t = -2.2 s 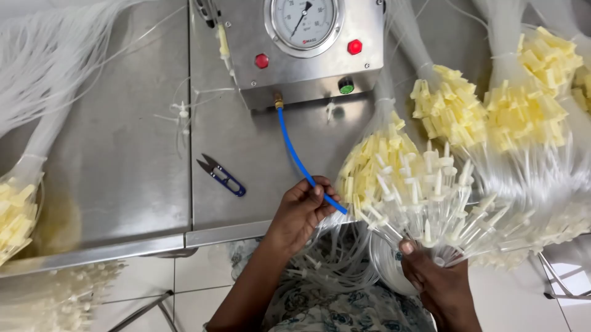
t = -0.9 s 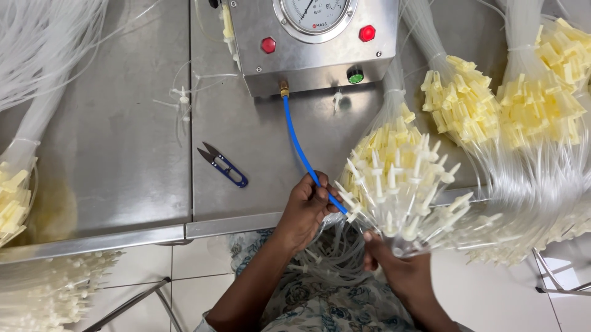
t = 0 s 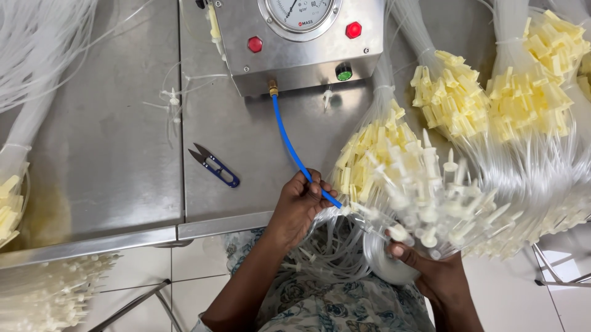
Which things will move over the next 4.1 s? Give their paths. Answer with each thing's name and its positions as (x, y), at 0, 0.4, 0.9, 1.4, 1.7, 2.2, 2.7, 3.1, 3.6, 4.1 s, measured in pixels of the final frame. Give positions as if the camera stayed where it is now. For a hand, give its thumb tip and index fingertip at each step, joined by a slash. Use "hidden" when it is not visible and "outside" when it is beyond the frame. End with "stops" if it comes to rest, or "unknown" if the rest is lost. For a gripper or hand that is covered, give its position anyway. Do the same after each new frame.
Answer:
bundle of clear tubes with white spikes: (434, 205) (429, 201) (427, 195) (420, 201) (412, 199) (387, 189) (379, 194) (398, 214) (398, 211) (391, 194)
left hand: (322, 184)/(320, 182) (323, 186)/(319, 184) (323, 187)/(319, 185) (325, 185)/(321, 185) (325, 187)/(318, 187) (316, 185)/(318, 185) (320, 201)/(315, 190) (315, 180)/(320, 181) (320, 184)/(317, 186) (319, 184)/(321, 185)
right hand: (399, 248)/(411, 217) (391, 242)/(401, 214) (385, 239)/(394, 233) (387, 238)/(391, 231) (384, 237)/(388, 234) (364, 228)/(356, 208) (353, 233)/(345, 214) (377, 252)/(380, 256) (369, 248)/(372, 231) (364, 228)/(366, 225)

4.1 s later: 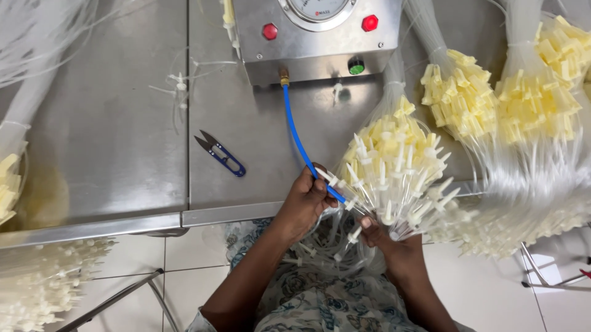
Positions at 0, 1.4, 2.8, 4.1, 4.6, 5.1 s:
bundle of clear tubes with white spikes: (395, 192) (427, 201) (433, 198) (409, 199) (388, 191) (414, 206)
left hand: (323, 180)/(325, 181) (328, 182)/(331, 184) (300, 284)/(310, 285) (321, 176)/(321, 164) (324, 184)/(319, 166) (316, 175)/(324, 166)
right hand: (368, 225)/(368, 222) (401, 231)/(397, 227) (406, 229)/(401, 226) (376, 242)/(381, 216) (348, 225)/(359, 221) (387, 249)/(391, 237)

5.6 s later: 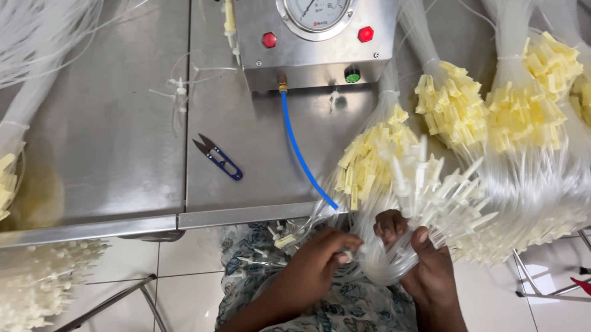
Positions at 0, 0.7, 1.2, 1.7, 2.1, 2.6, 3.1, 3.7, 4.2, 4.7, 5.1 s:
bundle of clear tubes with white spikes: (434, 201) (405, 206) (401, 213) (401, 219) (399, 225) (405, 227) (409, 220) (400, 231) (431, 218) (420, 235) (433, 231)
left hand: (349, 260)/(357, 240) (332, 265)/(320, 210) (346, 226)/(336, 199) (363, 224)/(358, 205) (350, 212)/(363, 201) (368, 237)/(358, 205) (373, 242)/(362, 198) (374, 234)/(366, 209) (400, 269)/(382, 225) (400, 292)/(379, 211) (369, 248)/(346, 198)
right hand: (424, 231)/(397, 233) (382, 254)/(373, 240) (372, 241)/(371, 225) (366, 256)/(369, 232) (362, 263)/(367, 241) (398, 258)/(380, 246) (373, 255)/(383, 227) (378, 289)/(386, 275) (407, 251)/(397, 234) (393, 276)/(386, 244) (383, 265)/(389, 245)

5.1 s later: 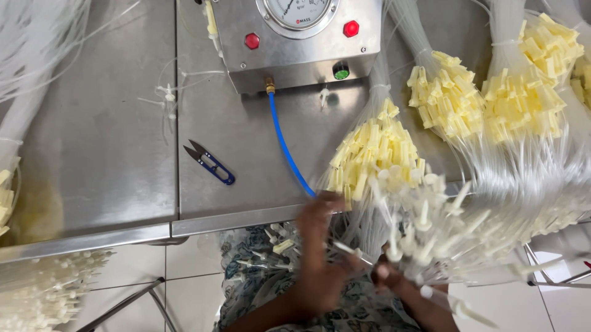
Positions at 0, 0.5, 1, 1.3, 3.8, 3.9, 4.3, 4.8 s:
bundle of clear tubes with white spikes: (434, 231) (431, 229) (414, 219) (412, 212) hidden hidden (454, 224) (383, 202)
left hand: (363, 252)/(339, 201) (314, 182)/(318, 176) (317, 188)/(316, 184) (315, 187)/(314, 183) (316, 190)/(313, 186) (316, 189)/(313, 186) (310, 188)/(310, 187) (313, 188)/(317, 188)
right hand: (383, 266)/(389, 245) (371, 240)/(373, 241) (359, 239)/(358, 236) (362, 236)/(370, 230) unknown

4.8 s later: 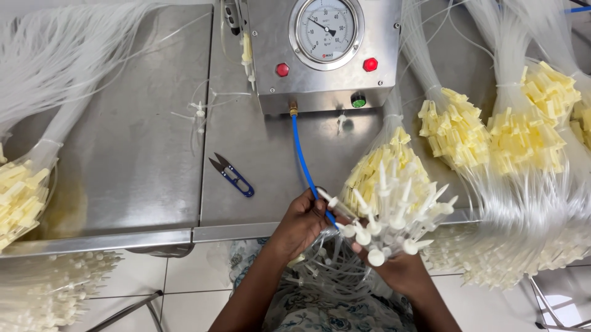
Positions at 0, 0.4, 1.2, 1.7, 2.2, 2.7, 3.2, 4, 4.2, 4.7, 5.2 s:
bundle of clear tubes with white spikes: (390, 217) (414, 236) (394, 227) (390, 243) (421, 239) (422, 233) (417, 230) (437, 242) (435, 239) (426, 237) (416, 227)
left hand: (324, 200)/(327, 200) (324, 202)/(325, 204) (324, 213)/(322, 207) (327, 206)/(324, 207) (326, 201)/(327, 204) (326, 202)/(327, 204) (324, 202)/(325, 204) (328, 202)/(325, 204) (325, 201)/(327, 203) (323, 200)/(323, 203) (319, 197)/(323, 201)
right hand: (357, 248)/(355, 227) (369, 263)/(364, 242) (354, 255)/(359, 235) (353, 307)/(357, 294) (372, 252)/(377, 243) (365, 248)/(370, 238) (366, 249)/(370, 241) (385, 261)/(382, 256) (387, 267)/(394, 254) (372, 260)/(380, 250) (366, 254)/(377, 249)

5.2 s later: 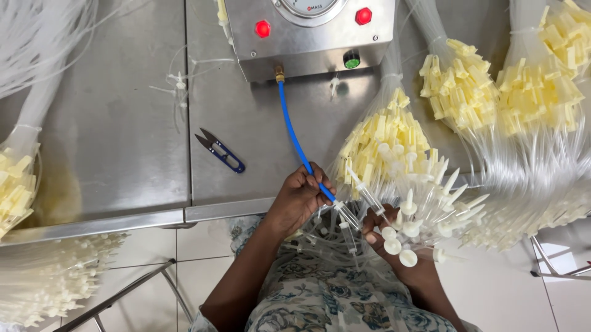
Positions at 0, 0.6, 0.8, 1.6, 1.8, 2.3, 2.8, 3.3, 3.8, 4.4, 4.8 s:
bundle of clear tubes with white spikes: (420, 205) (417, 210) (417, 212) (416, 211) (416, 208) (401, 197) (420, 203) (408, 195) (396, 189) (441, 205) (424, 207)
right hand: (366, 235)/(377, 229) (366, 296)/(375, 284) (364, 311)/(370, 298) (371, 234)/(376, 213) (362, 226)/(368, 205) (361, 226)/(359, 218) (382, 230)/(381, 219) (367, 228)/(370, 218) (366, 223)/(369, 207) (387, 236)/(394, 223) (372, 235)/(382, 231)

